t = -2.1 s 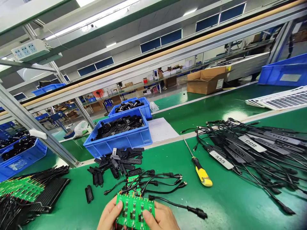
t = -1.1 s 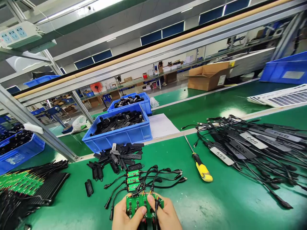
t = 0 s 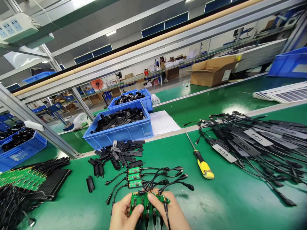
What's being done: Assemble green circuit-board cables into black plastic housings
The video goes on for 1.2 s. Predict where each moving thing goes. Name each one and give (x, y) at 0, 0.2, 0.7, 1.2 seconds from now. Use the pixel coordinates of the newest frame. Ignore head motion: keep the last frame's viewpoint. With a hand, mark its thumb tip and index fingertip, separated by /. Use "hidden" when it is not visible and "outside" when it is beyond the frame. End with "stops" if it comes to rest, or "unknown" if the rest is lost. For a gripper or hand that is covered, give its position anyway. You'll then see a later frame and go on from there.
left hand: (143, 204)/(144, 195) (143, 204)/(142, 200) (145, 208)/(143, 200) (149, 213)/(145, 208)
right hand: (147, 194)/(142, 198) (146, 195)/(143, 200) (148, 196)/(145, 193) (148, 201)/(145, 194)

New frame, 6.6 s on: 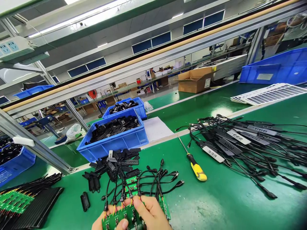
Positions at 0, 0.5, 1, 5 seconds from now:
panel of green circuit boards with cables: (122, 218) (127, 217) (127, 208) hidden
right hand: (133, 201)/(126, 205) (131, 204)/(124, 204) (130, 197)/(125, 195) unknown

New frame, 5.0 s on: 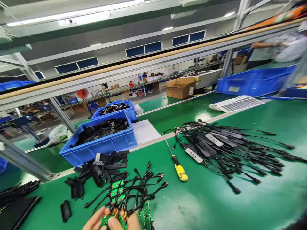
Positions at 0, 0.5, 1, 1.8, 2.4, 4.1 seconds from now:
bunch of green circuit boards with cables: (146, 216) (146, 216) (146, 216) outside outside outside
panel of green circuit boards with cables: hidden hidden (123, 222) (143, 202) (132, 207) outside

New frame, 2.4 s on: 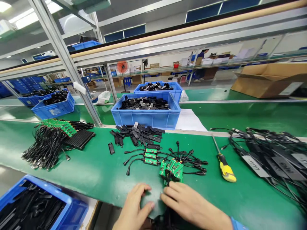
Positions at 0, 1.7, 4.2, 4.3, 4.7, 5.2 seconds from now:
bunch of green circuit boards with cables: (172, 174) (90, 152) (94, 154) stops
panel of green circuit boards with cables: (171, 167) (90, 149) hidden hidden hidden hidden
single green circuit-board cable: hidden hidden hidden hidden (161, 188) (154, 187)
black plastic housing: (111, 148) (111, 148) (113, 148) (114, 148) (138, 167) (154, 180)
left hand: (152, 204)/(152, 191) (87, 174)/(90, 169) (116, 151)/(115, 152) (114, 152)/(114, 154) (141, 172)/(141, 166) (152, 186)/(159, 182)
right hand: (168, 197)/(162, 199) (99, 112)/(99, 115) unknown

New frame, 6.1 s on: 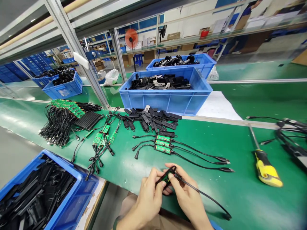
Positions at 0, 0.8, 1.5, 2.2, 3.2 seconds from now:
single green circuit-board cable: (167, 178) (162, 174) (161, 174) (157, 174) (159, 170)
black plastic housing: (166, 175) (163, 178) (162, 177) (157, 176) (159, 172)
left hand: (166, 180)/(167, 181) (156, 174)/(162, 170) (157, 174)/(163, 170) (146, 176)/(150, 172) (149, 173)/(151, 174)
right hand: (167, 171)/(164, 166) (174, 178)/(173, 183) (179, 184)/(167, 176) (169, 179)/(160, 177) (171, 176)/(160, 176)

